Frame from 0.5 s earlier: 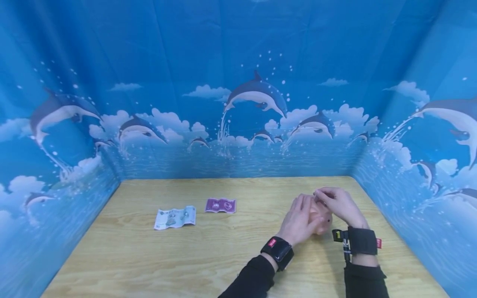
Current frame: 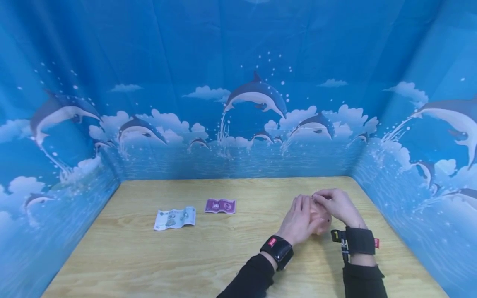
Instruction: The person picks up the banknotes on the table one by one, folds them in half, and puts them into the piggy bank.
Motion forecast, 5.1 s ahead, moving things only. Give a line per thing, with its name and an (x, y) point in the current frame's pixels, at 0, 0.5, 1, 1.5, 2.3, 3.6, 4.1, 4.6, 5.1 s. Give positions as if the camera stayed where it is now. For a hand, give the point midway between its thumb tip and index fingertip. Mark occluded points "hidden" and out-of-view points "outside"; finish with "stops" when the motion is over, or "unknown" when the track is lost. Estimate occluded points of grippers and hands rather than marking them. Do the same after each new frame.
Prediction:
left hand: (316, 208) (315, 207) (315, 208) (316, 209) (316, 208) (313, 207) (300, 204) (276, 209) (242, 211)
right hand: (313, 196) (313, 198) (313, 198) (313, 200) (313, 201) (315, 197) (310, 189) (301, 192) (285, 197)

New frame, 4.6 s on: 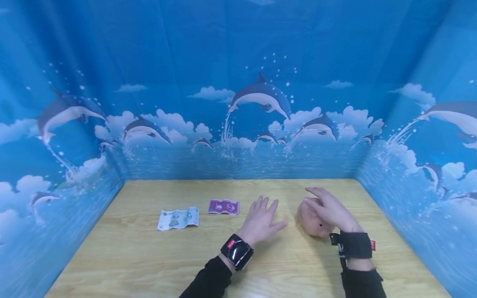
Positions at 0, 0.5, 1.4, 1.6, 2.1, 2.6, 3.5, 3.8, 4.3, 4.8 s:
purple banknote: (224, 207) (224, 207) (224, 207) (225, 206) (230, 203) (231, 196) (236, 198) (238, 198) (243, 201) (247, 200)
left hand: (280, 210) (245, 212) (231, 217) (231, 218) (231, 210) (228, 202) (231, 202) (233, 203) (238, 205) (239, 201)
right hand: (304, 194) (288, 198) (251, 209) (252, 210) (251, 211) (247, 209) (244, 206) (246, 199) (246, 200) (251, 197)

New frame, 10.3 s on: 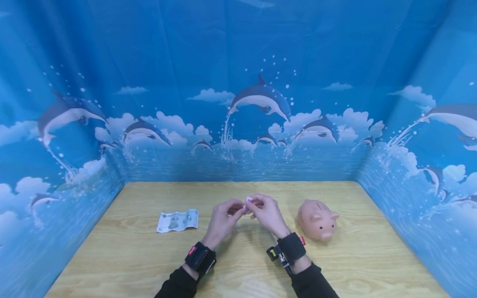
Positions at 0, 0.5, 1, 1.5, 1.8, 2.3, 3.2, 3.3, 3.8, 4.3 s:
purple banknote: (248, 201) (249, 199) (248, 198) (255, 199) (263, 201) (280, 198) (312, 192) (317, 194) (328, 195) (327, 197)
left hand: (245, 208) (247, 208) (248, 208) (255, 208) (260, 210) (267, 208) (289, 206) (292, 207) (302, 207) (318, 211)
right hand: (244, 203) (243, 202) (244, 202) (249, 203) (257, 207) (273, 203) (305, 195) (310, 195) (323, 199) (322, 201)

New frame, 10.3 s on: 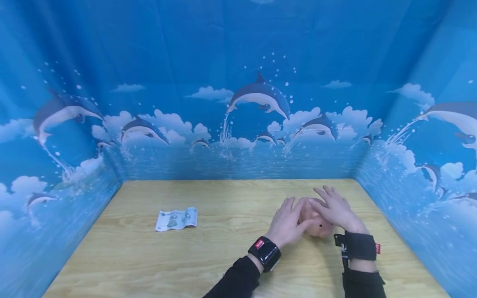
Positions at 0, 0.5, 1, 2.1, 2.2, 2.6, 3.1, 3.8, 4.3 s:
left hand: (309, 208) (286, 210) (257, 212) (211, 212) (205, 210) (187, 210) (171, 216) stops
right hand: (311, 194) (303, 191) (291, 195) (264, 209) (262, 209) (262, 210) (259, 212) (258, 214) (258, 215)

